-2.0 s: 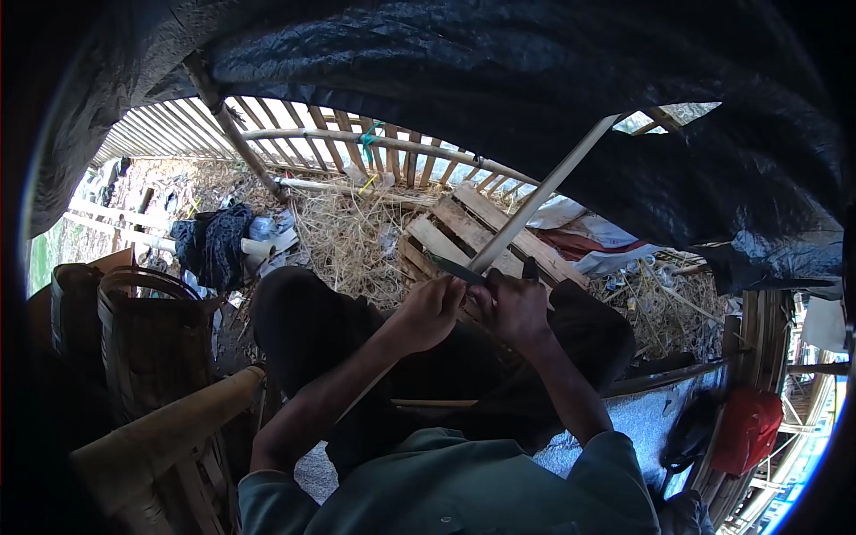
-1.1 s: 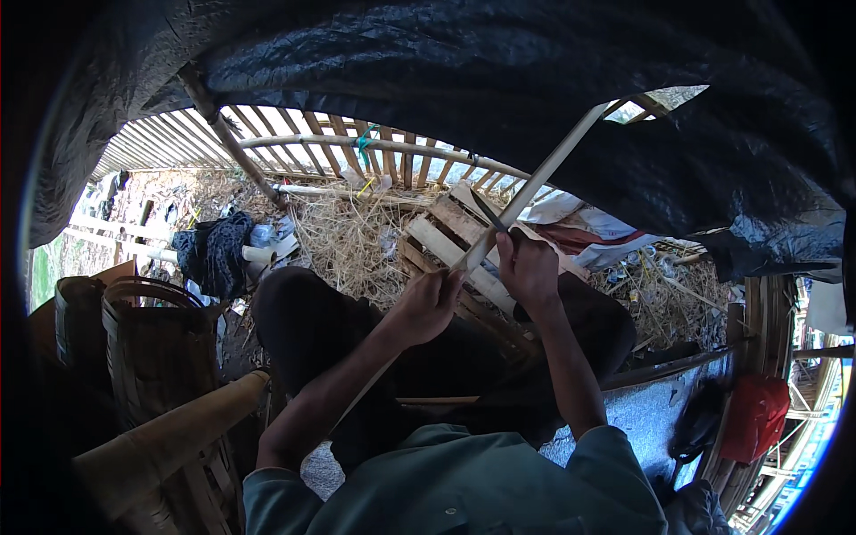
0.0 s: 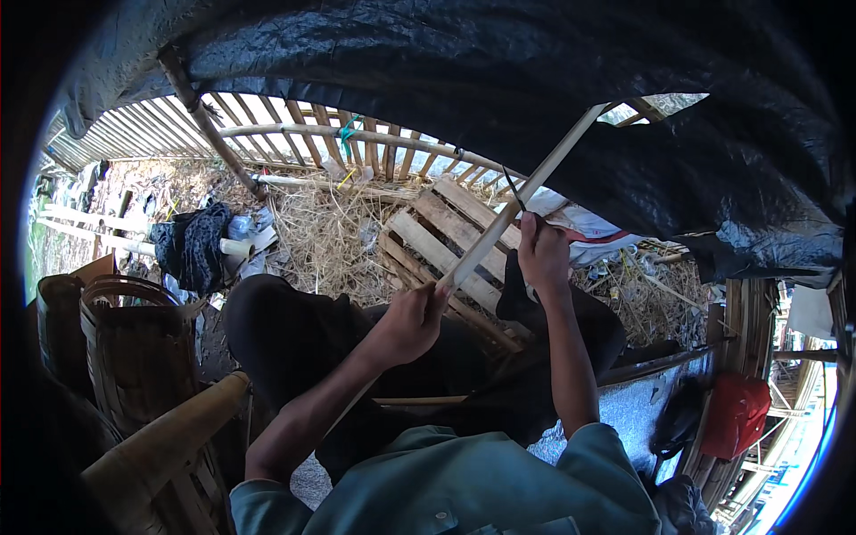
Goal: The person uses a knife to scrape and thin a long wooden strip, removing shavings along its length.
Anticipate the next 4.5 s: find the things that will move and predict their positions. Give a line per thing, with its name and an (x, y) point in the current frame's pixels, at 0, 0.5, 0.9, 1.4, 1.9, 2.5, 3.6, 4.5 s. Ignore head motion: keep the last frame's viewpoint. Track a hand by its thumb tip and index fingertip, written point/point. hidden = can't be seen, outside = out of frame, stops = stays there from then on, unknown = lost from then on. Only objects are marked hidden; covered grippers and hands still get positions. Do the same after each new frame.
long pale bamboo strip: (477, 253) (479, 253) (485, 234) (468, 248) (455, 259) (445, 261) (438, 245) (439, 251)
dark-bladed knife: (522, 206) (468, 276) (478, 251) (511, 220) (527, 198) (455, 252) (435, 258) (435, 266)
left hand: (445, 284)/(437, 303) (447, 286)/(439, 303) (449, 274)/(439, 295) (439, 274)/(433, 302) (430, 288)/(424, 310) (419, 285)/(416, 312) (411, 283)/(409, 308) (408, 287)/(414, 270)
right hand: (525, 210)/(526, 228) (461, 279)/(478, 278) (469, 252)/(485, 254) (512, 226)/(518, 238) (520, 202)/(526, 229) (457, 258)/(464, 262) (444, 265)/(449, 280) (444, 275)/(453, 272)

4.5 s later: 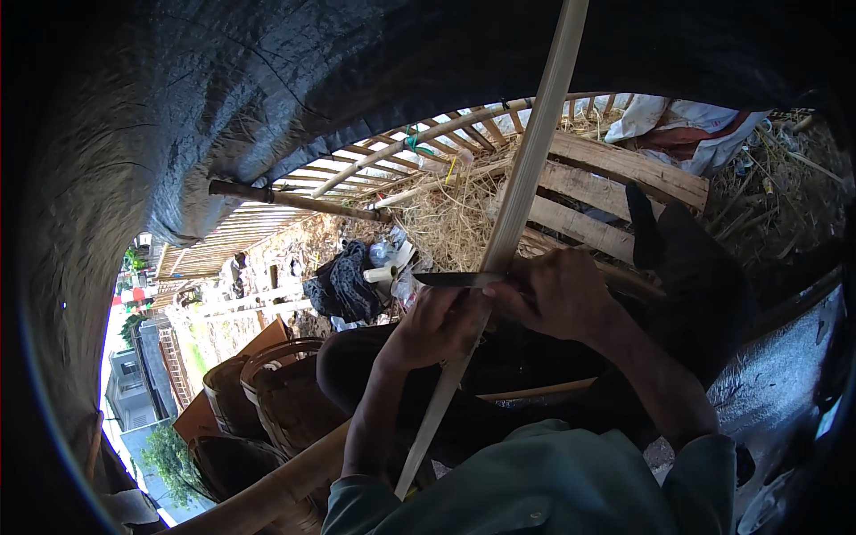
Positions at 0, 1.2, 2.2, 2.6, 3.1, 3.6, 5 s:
dark-bladed knife: (484, 280) (494, 268) (497, 263) (498, 285) (528, 190) (498, 261) (499, 265)
left hand: (475, 303)/(477, 282) (492, 321)/(498, 316) (485, 305)/(499, 292) (497, 298)/(490, 308) (502, 292)/(489, 297) (495, 288)/(486, 273) (493, 290)/(493, 289)
right hand: (490, 291)/(516, 274) (496, 283)/(533, 272) (501, 272)/(535, 270) (487, 293)/(530, 283) (541, 205)/(562, 222) (494, 276)/(527, 266) (494, 277)/(518, 267)

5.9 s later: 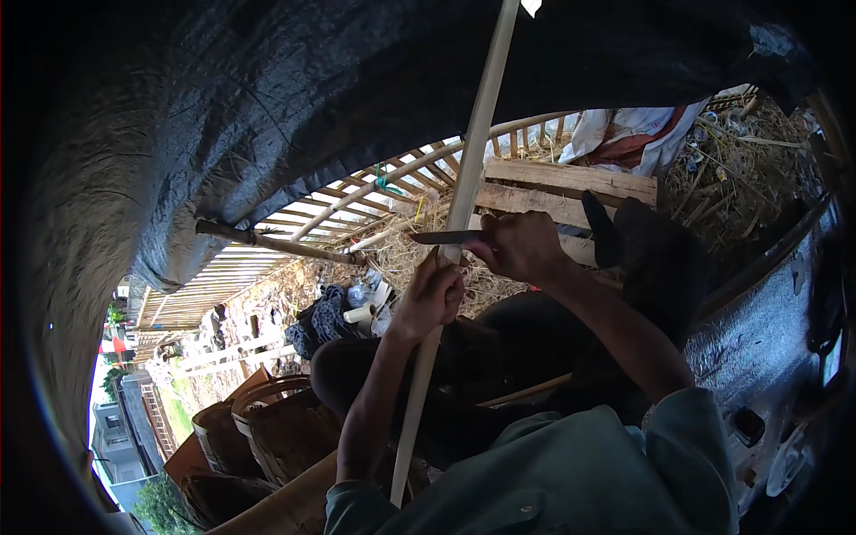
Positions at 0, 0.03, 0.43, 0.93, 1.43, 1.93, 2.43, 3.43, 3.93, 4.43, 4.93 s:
long pale bamboo strip: (459, 219) (457, 217) (457, 216) (455, 233) (457, 234) (463, 236) (466, 228) (480, 214) (488, 220) (496, 188) (499, 213)
dark-bladed knife: (468, 237) (467, 234) (466, 235) (482, 191) (488, 165) (538, 93) (579, 121) (486, 244) (514, 147) (495, 201) (567, 109)
left hand: (454, 265)/(465, 269) (454, 263)/(465, 263) (457, 269)/(463, 262) (460, 275)/(466, 262) (459, 278)/(464, 274) (457, 270)/(464, 283) (460, 264)/(462, 276) (479, 252)/(482, 247) (480, 253)/(484, 270) (485, 227)/(499, 242) (496, 237)/(499, 256)
right hand: (460, 252)/(488, 239) (460, 242)/(491, 231) (461, 248)/(486, 235) (481, 199)/(503, 202) (487, 175)/(514, 187) (545, 86)/(574, 121) (580, 122)/(609, 143) (482, 253)/(499, 237) (519, 152)/(537, 156) (496, 205)/(513, 205) (562, 109)/(581, 135)

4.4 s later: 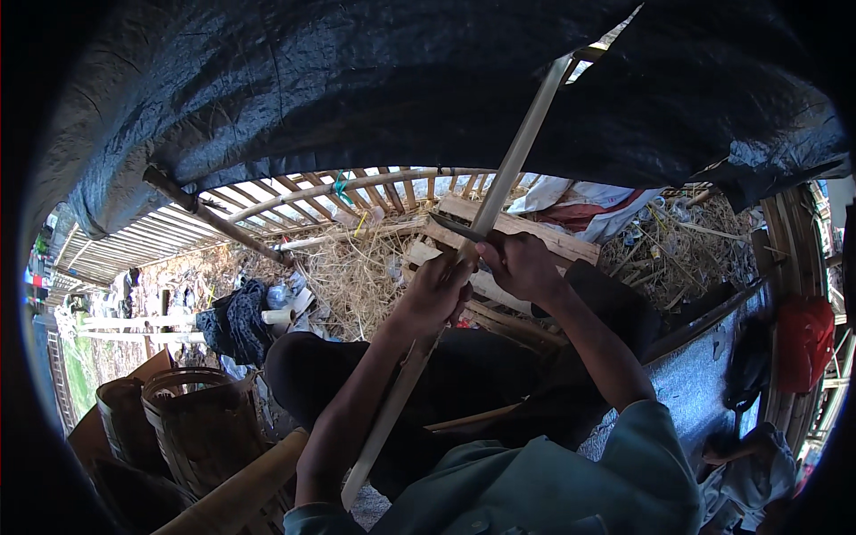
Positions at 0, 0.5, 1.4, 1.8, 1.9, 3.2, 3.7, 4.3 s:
long pale bamboo strip: (481, 225) (481, 249) (455, 258) (453, 265) (453, 267) (452, 256) (448, 264) (442, 261)
dark-bladed knife: (475, 237) (552, 170) (466, 259) (446, 292) (446, 293) (456, 271) (445, 287) (481, 203)
left hand: (463, 259)/(469, 276) (474, 270)/(472, 288) (458, 291)/(448, 297) (453, 305)/(447, 307) (452, 306)/(445, 306) (449, 305)/(430, 305) (447, 300)/(439, 284) (442, 299)/(425, 301)
right hand: (478, 241)/(488, 244) (549, 169)/(556, 196) (469, 263)/(484, 267) (449, 299)/(467, 288) (448, 299)/(472, 293) (457, 276)/(482, 278) (442, 295)/(469, 290) (488, 205)/(502, 226)

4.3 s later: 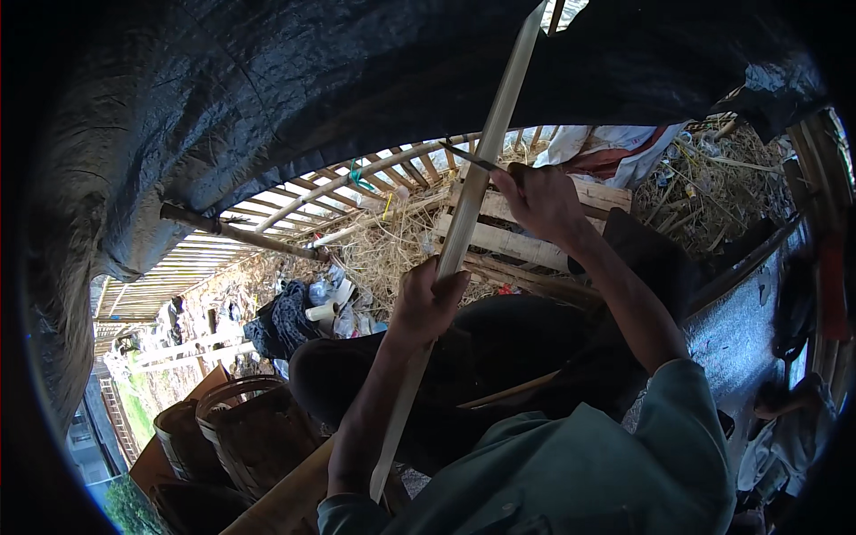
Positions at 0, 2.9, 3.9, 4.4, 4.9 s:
long pale bamboo strip: (460, 234) (487, 284) (473, 271) (479, 258) (496, 243)
dark-bladed knife: (491, 167) (478, 148) (432, 180) (442, 159) (513, 93)
left hand: (466, 273)/(450, 277) (741, 516)/(748, 510) (666, 430)/(672, 349) (606, 283)/(593, 211) (438, 183)/(420, 144)
right hand: (497, 168)/(519, 187) (492, 160)/(500, 168) (432, 194)/(467, 194) (460, 177)/(473, 181) (523, 98)/(508, 149)

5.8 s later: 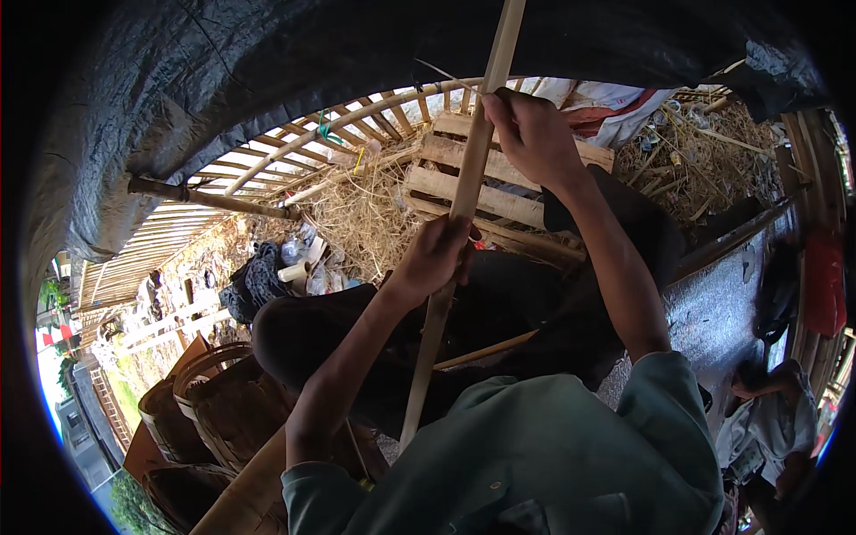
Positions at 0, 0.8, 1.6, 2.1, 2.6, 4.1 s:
long pale bamboo strip: (467, 195) (423, 182) (399, 190) (408, 178) (412, 189) (433, 198)
dark-bladed knife: (473, 90) (453, 108) (412, 177) (406, 187) (410, 208) (472, 48)
left hand: (471, 219)/(474, 237) (423, 199)/(430, 221) (389, 200)/(400, 225) (381, 191)/(401, 232) (416, 229)/(405, 216) (435, 234)/(422, 229)
right hand: (490, 98)/(499, 113) (452, 119)/(460, 121) (418, 187)/(429, 192) (411, 198)/(430, 190) (412, 216)/(440, 211) (469, 55)/(504, 97)

